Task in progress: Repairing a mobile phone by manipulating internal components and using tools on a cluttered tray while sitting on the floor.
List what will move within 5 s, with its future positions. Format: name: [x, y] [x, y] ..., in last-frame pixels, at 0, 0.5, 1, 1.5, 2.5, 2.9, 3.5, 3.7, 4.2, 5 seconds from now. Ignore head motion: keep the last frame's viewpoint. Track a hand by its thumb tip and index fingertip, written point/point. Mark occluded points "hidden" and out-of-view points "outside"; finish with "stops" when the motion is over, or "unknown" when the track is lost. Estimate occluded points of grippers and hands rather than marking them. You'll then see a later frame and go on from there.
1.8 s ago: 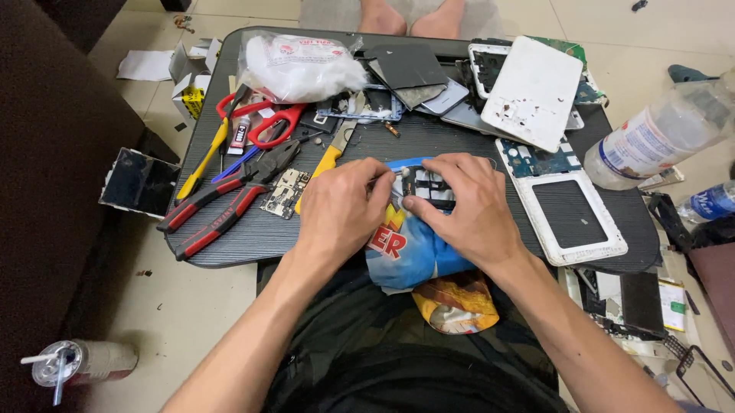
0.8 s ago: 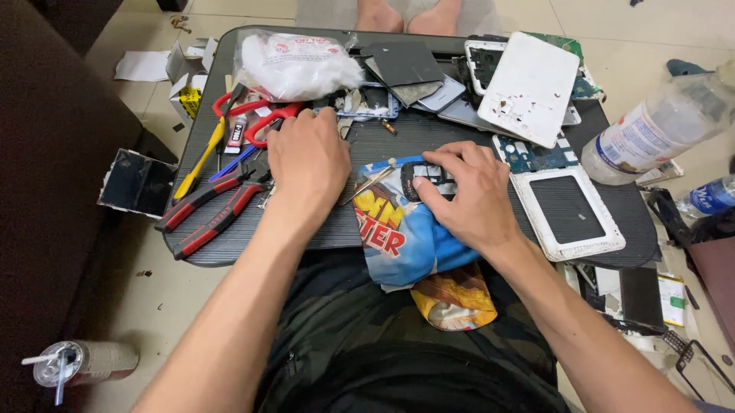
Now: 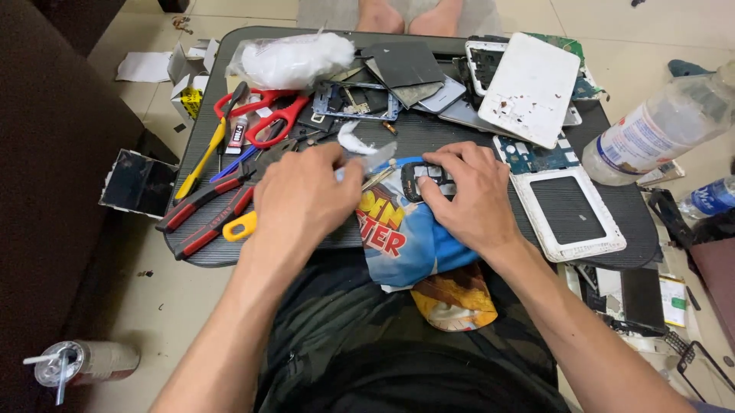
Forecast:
yellow-handled knife: [301, 195] [309, 203] [305, 195] [304, 186] [302, 172] [303, 167] [316, 206] stops
left hand: [353, 168]/[342, 177] [370, 184]/[366, 192] [388, 185]/[367, 189] [388, 181]/[368, 182] [390, 180]/[369, 180] [392, 185]/[372, 185] [387, 180]/[383, 179] [388, 188]/[379, 184] [387, 188]/[379, 192] [391, 189]/[379, 194]

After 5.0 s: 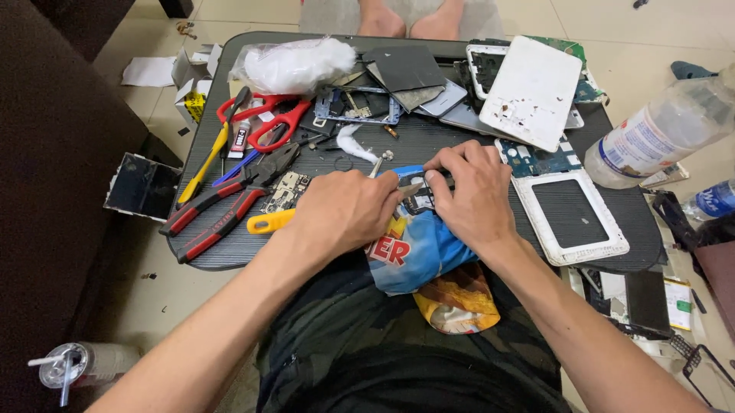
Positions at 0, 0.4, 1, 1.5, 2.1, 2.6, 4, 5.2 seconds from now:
yellow-handled knife: [316, 211] [316, 213] [320, 218] [317, 221] stops

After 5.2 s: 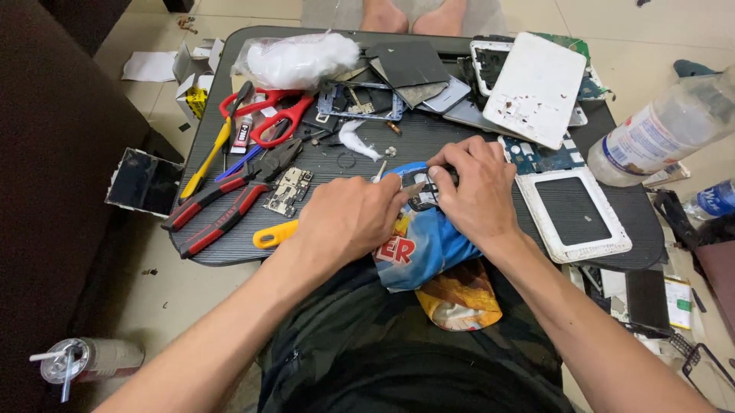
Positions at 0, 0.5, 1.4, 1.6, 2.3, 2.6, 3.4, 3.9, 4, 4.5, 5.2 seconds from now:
yellow-handled knife: [322, 219] [321, 229] [322, 229] [322, 231] [320, 229] [320, 228] [321, 222] [319, 165] [320, 167] [321, 189] [320, 191]
opened black mobile phone: [430, 189] [428, 186] [404, 181] [404, 183] [429, 184] [429, 184] [431, 183] stops
left hand: [396, 193]/[383, 197] [391, 189]/[376, 195] [391, 189]/[378, 195] [391, 187]/[378, 194] [392, 190]/[378, 193] [393, 189]/[379, 193] [395, 193]/[382, 199] [385, 165]/[387, 168] [387, 166]/[388, 168] [394, 178]/[383, 181] [390, 176]/[379, 183]
right hand: [436, 169]/[433, 168] [428, 182]/[428, 180] [410, 190]/[421, 197] [406, 188]/[420, 193] [443, 165]/[439, 178] [454, 151]/[457, 155] [448, 159]/[439, 160] [432, 154]/[430, 152] stops

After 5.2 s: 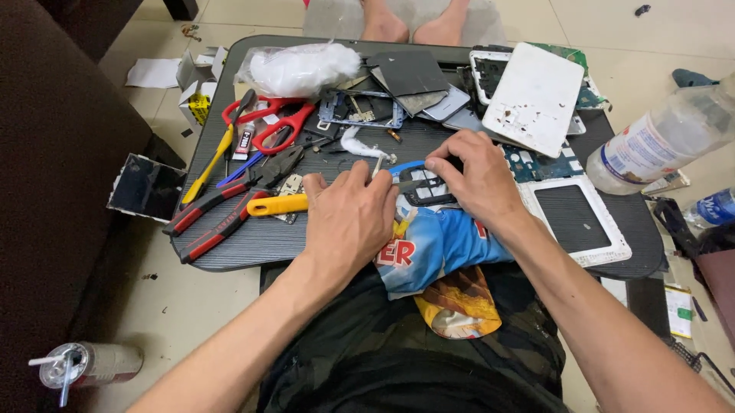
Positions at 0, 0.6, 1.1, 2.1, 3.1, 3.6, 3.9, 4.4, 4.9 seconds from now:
yellow-handled knife: [324, 198] [324, 199] [327, 197] [326, 205] [326, 200] [325, 201] [327, 199] [316, 199] [302, 191]
left hand: [393, 185]/[382, 190] [393, 184]/[383, 189] [396, 185]/[385, 189] [398, 192]/[385, 196] [397, 191]/[385, 197] [395, 186]/[385, 192] [398, 191]/[387, 197] [384, 175]/[373, 174] [359, 163]/[355, 147]

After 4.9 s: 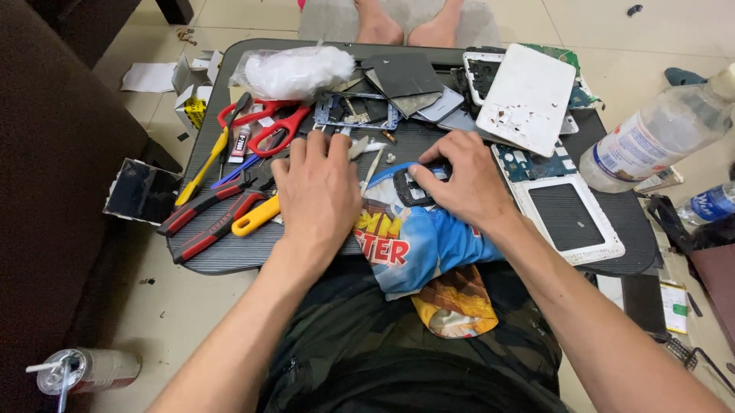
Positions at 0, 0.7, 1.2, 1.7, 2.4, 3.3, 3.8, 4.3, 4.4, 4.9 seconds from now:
metal tweezers: [372, 169] [380, 155] [377, 158] [384, 159] [384, 168] [385, 170] [384, 171] [381, 170] stops
left hand: [351, 165]/[346, 150] [363, 175]/[364, 164] [367, 164]/[381, 159] [397, 164]/[400, 171] [395, 191]/[395, 171] [394, 188]/[395, 176] [395, 190]/[396, 173] [392, 188]/[393, 176] [391, 188]/[393, 175] [388, 186]/[387, 171]

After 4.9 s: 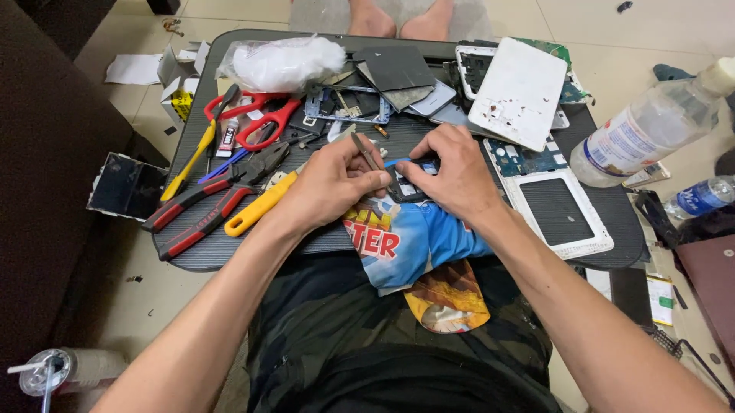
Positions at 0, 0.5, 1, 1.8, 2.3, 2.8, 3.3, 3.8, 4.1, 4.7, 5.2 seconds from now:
metal tweezers: [371, 161] [369, 169] [370, 178] [372, 176] [368, 174] [363, 173] [360, 169] [365, 170] [363, 171] [360, 169] [347, 161]
left hand: [383, 181]/[381, 167] [384, 185]/[378, 170] [384, 191]/[378, 177] [385, 186]/[378, 175] [380, 182]/[373, 174] [380, 184]/[374, 175] [376, 181]/[369, 171] [382, 183]/[373, 173] [380, 184]/[374, 174] [376, 184]/[370, 174] [373, 172]/[363, 158]
right hand: [402, 165]/[416, 159] [401, 165]/[416, 159] [406, 159]/[424, 157] [404, 158]/[422, 157] [404, 159]/[422, 157] [405, 158]/[423, 157] [406, 160]/[423, 158] [406, 158]/[423, 158] [407, 159]/[423, 158] [409, 155]/[425, 155] [429, 140]/[430, 137]

